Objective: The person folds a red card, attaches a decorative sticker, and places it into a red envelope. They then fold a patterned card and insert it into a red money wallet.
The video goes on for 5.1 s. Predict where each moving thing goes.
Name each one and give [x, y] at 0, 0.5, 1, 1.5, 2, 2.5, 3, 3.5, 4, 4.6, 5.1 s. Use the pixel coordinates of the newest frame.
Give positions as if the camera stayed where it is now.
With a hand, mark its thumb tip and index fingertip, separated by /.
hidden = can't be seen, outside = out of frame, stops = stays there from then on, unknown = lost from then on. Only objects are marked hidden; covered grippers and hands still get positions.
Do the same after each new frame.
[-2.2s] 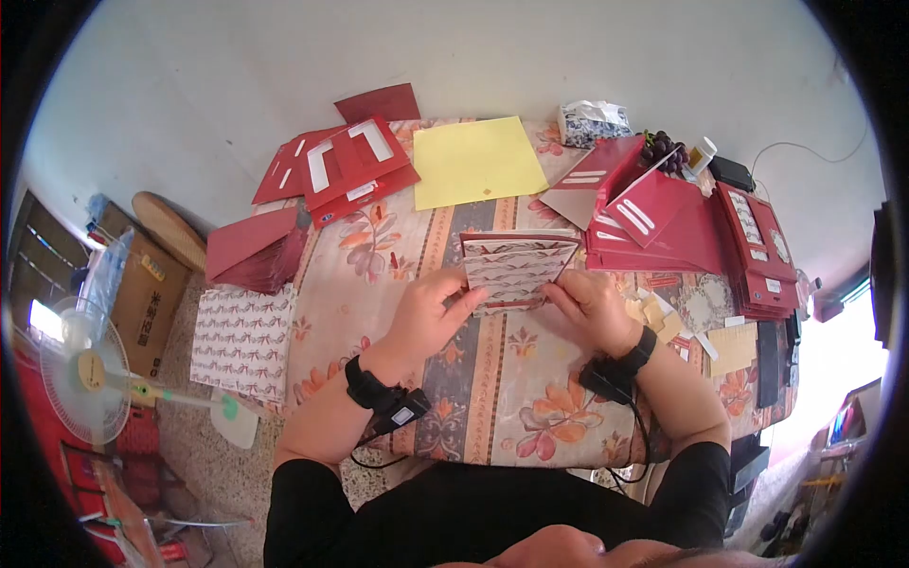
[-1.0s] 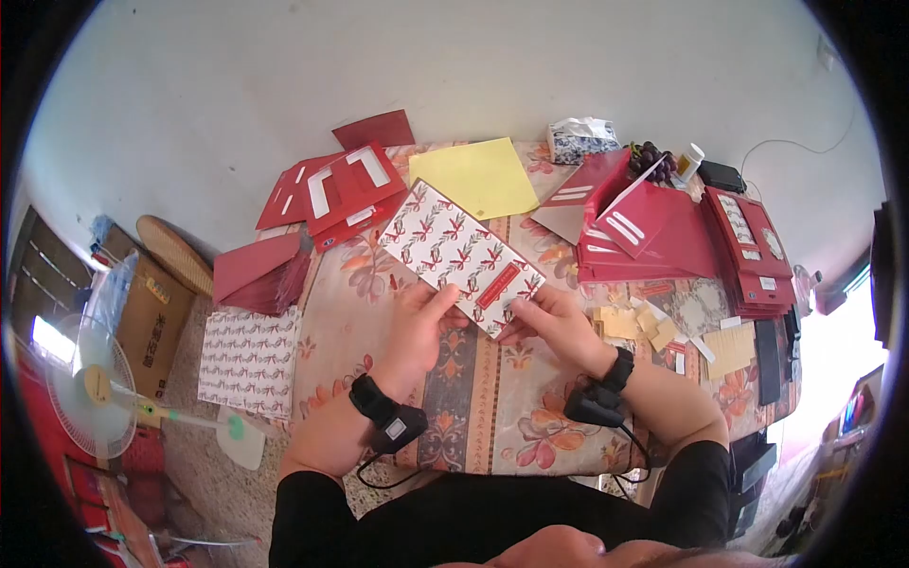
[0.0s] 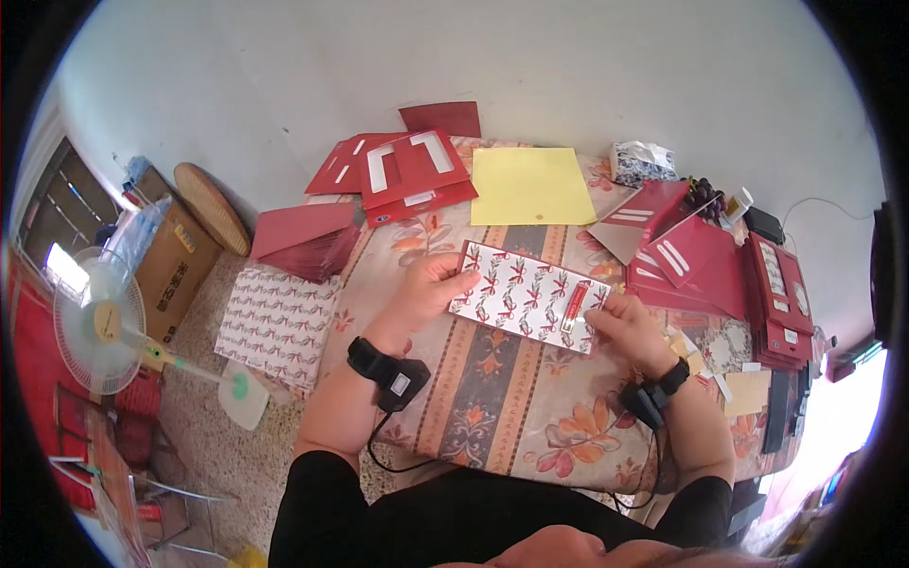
white bow-patterned card bundle: [528, 297] [533, 293] [571, 248] [590, 232] [601, 256] [629, 308] [630, 335] [610, 347] [598, 329] [576, 320] [556, 328]
red windowed money wallet box: [413, 173] [413, 173] [417, 167] [442, 186] [479, 292] [474, 288] [489, 293] [507, 304] [493, 302] [485, 295] [495, 297]
left hand: [478, 277]/[488, 275] [483, 274]/[492, 271] [402, 198]/[400, 176] [463, 214]/[450, 182] [480, 304]/[486, 272] [453, 294]/[470, 265] [467, 303]/[491, 274] [481, 317]/[505, 289] [474, 323]/[498, 292] [473, 312]/[489, 279] [476, 314]/[495, 279]
right hand: [590, 318]/[581, 319] [594, 304]/[583, 295] [628, 276]/[615, 265] [644, 268]/[633, 257] [665, 267]/[655, 255] [679, 293]/[668, 287] [675, 309]/[657, 299] [652, 314]/[638, 308] [643, 306]/[630, 300] [623, 299]/[613, 297] [611, 312]/[601, 309]

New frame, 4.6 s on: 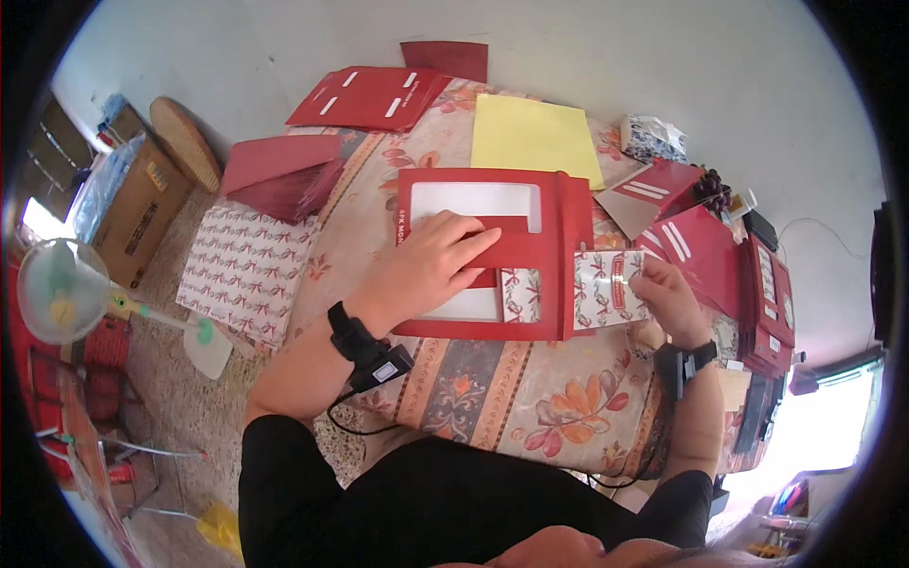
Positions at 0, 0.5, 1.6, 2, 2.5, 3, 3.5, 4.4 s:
white bow-patterned card bundle: [579, 291] [558, 298] [524, 299] [530, 269] [527, 270] [529, 276] [518, 277] hidden
red windowed money wallet box: [489, 253] [500, 257] [520, 248] [547, 224] [544, 227] [552, 226] [554, 225] [551, 290]
left hand: [473, 271]/[497, 235] [476, 273]/[504, 236] [488, 272]/[515, 235] [486, 250]/[480, 204] [481, 248]/[478, 206] [479, 245]/[475, 202] [447, 212]/[479, 199] [454, 257]/[473, 244]
right hand: [632, 277]/[621, 273] [619, 289]/[607, 284] [584, 302]/[568, 292] [603, 284]/[589, 272] [607, 289]/[599, 279] [613, 292]/[603, 276] [608, 297]/[598, 285] [603, 332]/[600, 297]

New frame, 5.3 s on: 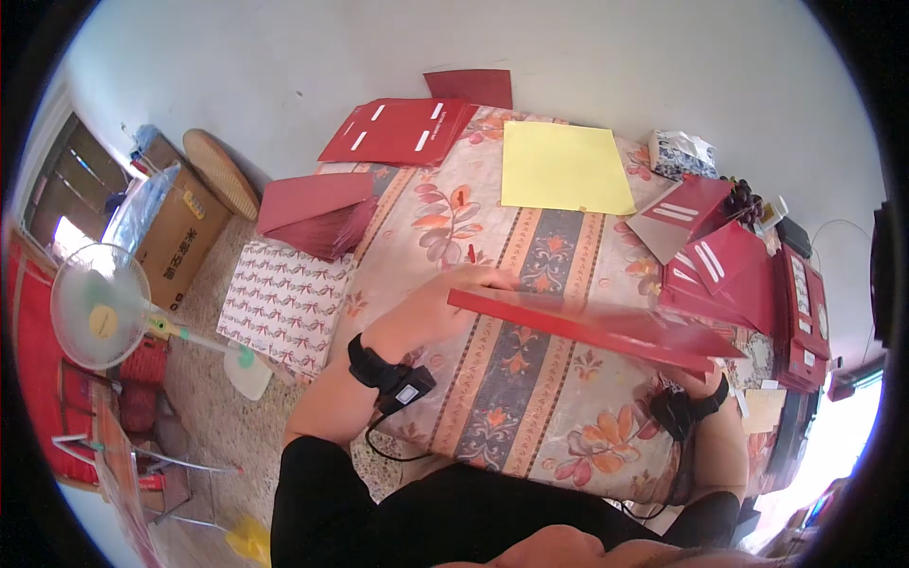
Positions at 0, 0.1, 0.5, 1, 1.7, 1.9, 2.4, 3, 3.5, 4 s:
white bow-patterned card bundle: hidden hidden [561, 301] [555, 282] [556, 319] [551, 318] [547, 317] [452, 213] [476, 220] [476, 220]
red windowed money wallet box: [589, 327] [591, 321] [578, 243] [570, 238] [575, 286] [573, 286] [569, 281] [488, 209] [513, 209] [513, 209]
red folding card with adhesive strips: [692, 213] [692, 213] [692, 213] [692, 213] [692, 213] [692, 213] [692, 213] [692, 213] [706, 215] [675, 195]
left hand: [495, 298]/[513, 291] [493, 299]/[507, 294] [487, 301]/[503, 279] [485, 291]/[502, 271] [494, 312]/[512, 295] [494, 309]/[511, 297] [493, 299]/[509, 281] [410, 170]/[410, 151] [683, 263]/[691, 210] [635, 207]/[636, 186]
right hand: [648, 365]/[643, 335] [643, 353]/[637, 331] [656, 313]/[643, 305] [681, 292]/[666, 281] [598, 376]/[593, 334] [596, 380]/[589, 337] [601, 376]/[593, 332] [662, 313]/[661, 300] [687, 277]/[692, 264] [685, 275]/[687, 255]

